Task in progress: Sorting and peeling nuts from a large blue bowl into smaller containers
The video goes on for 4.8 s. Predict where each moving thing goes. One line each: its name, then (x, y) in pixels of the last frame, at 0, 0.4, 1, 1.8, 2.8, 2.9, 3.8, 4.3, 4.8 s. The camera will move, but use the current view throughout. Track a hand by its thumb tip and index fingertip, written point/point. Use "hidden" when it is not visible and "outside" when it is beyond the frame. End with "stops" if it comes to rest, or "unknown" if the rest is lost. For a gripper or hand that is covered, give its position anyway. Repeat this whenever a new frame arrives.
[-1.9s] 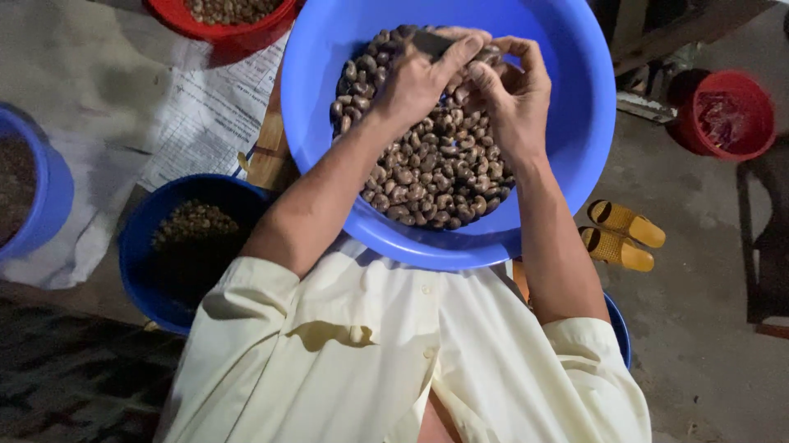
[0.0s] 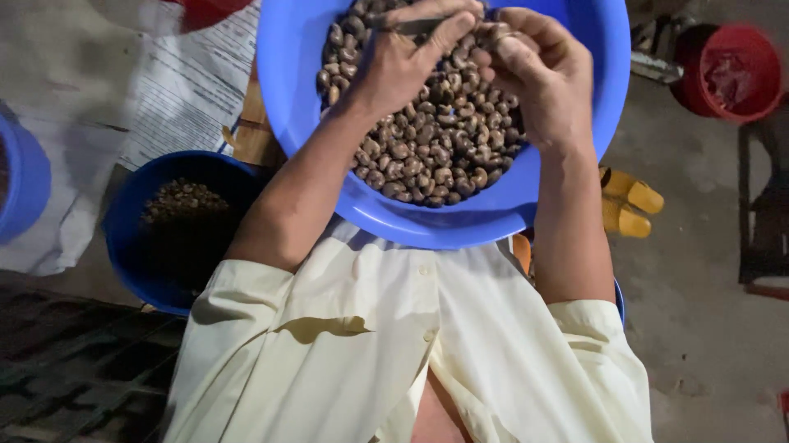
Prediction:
small dark peeling knife: (419, 26) (396, 13) (413, 12) (401, 25) (394, 17) (387, 12) (392, 13) stops
cashew nut: hidden hidden hidden hidden (455, 12) (450, 0) (457, 2) outside outside
left hand: (466, 22)/(479, 7) outside (448, 11)/outside (440, 11)/outside (441, 5)/outside outside outside (442, 8)/outside (443, 8)/outside
right hand: (504, 43)/(504, 19) (613, 192)/(609, 193) (660, 72)/(643, 79) (452, 0)/outside (450, 15)/outside (446, 17)/(442, 3) (457, 6)/outside (455, 9)/outside (456, 5)/outside

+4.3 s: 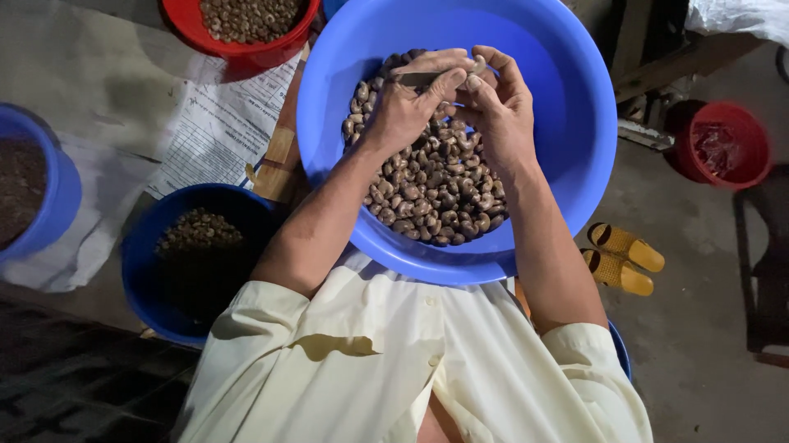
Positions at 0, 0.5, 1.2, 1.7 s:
right hand: (470, 77)/(473, 55) (471, 74)/(469, 69) (637, 201)/(634, 200) (581, 279)/(582, 286)

